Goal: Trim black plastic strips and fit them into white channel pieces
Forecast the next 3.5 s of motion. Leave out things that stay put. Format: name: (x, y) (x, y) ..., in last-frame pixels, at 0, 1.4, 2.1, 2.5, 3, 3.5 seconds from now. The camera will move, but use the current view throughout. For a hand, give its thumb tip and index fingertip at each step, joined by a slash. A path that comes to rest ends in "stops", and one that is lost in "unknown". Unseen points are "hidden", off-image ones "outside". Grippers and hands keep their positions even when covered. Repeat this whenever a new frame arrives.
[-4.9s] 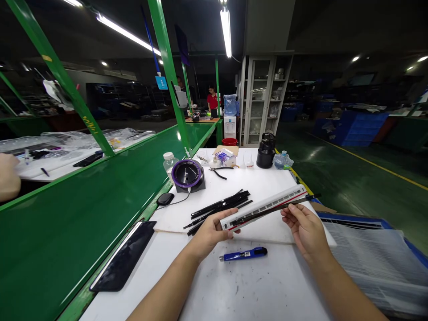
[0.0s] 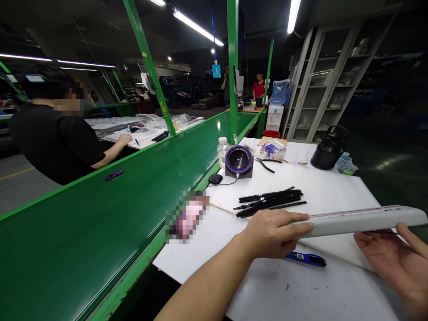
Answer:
white channel piece with red stripe: (358, 220) (354, 215) (274, 172) (253, 175) (257, 180) (259, 181)
black plastic strip: hidden (362, 223) (361, 226) (353, 227) (354, 226) (338, 226)
left hand: (295, 238)/(316, 231) (304, 243)/(312, 221) (253, 189)/(253, 177) (235, 184)/(234, 176) (235, 191)/(237, 182) (300, 244)/(305, 223)
right hand: (390, 222)/(383, 215) (368, 224)/(367, 214) (375, 224)/(380, 224) (376, 224)/(377, 222) (370, 224)/(371, 222) (366, 224)/(360, 217)

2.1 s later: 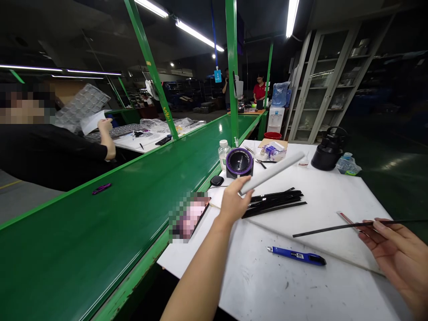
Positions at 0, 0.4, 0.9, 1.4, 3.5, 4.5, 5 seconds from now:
white channel piece with red stripe: (272, 173) (252, 176) (255, 181) (252, 182) stops
black plastic strip: (358, 225) (350, 226) (351, 225) (334, 225) hidden hidden hidden
left hand: (252, 190)/(252, 178) (235, 185)/(235, 177) (236, 192)/(237, 184) (299, 242)/(303, 222) unknown
right hand: (371, 222)/(378, 222) (372, 223)/(374, 221) (366, 223)/(369, 221) (361, 222)/(356, 216) unknown

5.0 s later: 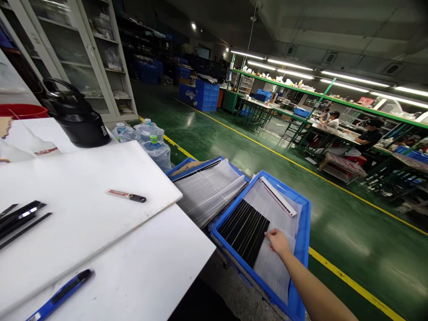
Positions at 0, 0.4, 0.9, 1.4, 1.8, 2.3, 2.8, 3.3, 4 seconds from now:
right hand: (266, 228)/(267, 232) (200, 207)/(210, 208) (1, 262)/(21, 245) (60, 220)/(61, 220) (62, 218)/(63, 217) (68, 218)/(53, 219) (69, 216)/(69, 212) (67, 213)/(69, 211) (101, 198)/(107, 200)

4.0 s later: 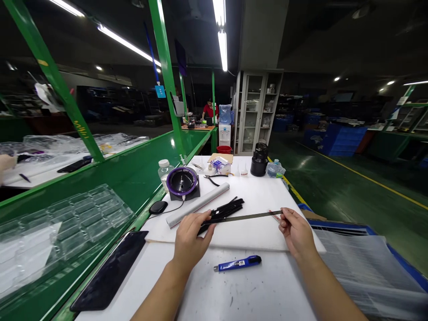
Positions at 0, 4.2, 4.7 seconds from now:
black plastic strip: (231, 218) outside outside
blue utility knife: (238, 264) outside outside
left hand: (211, 224)/(212, 213) outside outside
right hand: (282, 208)/(283, 210) outside outside

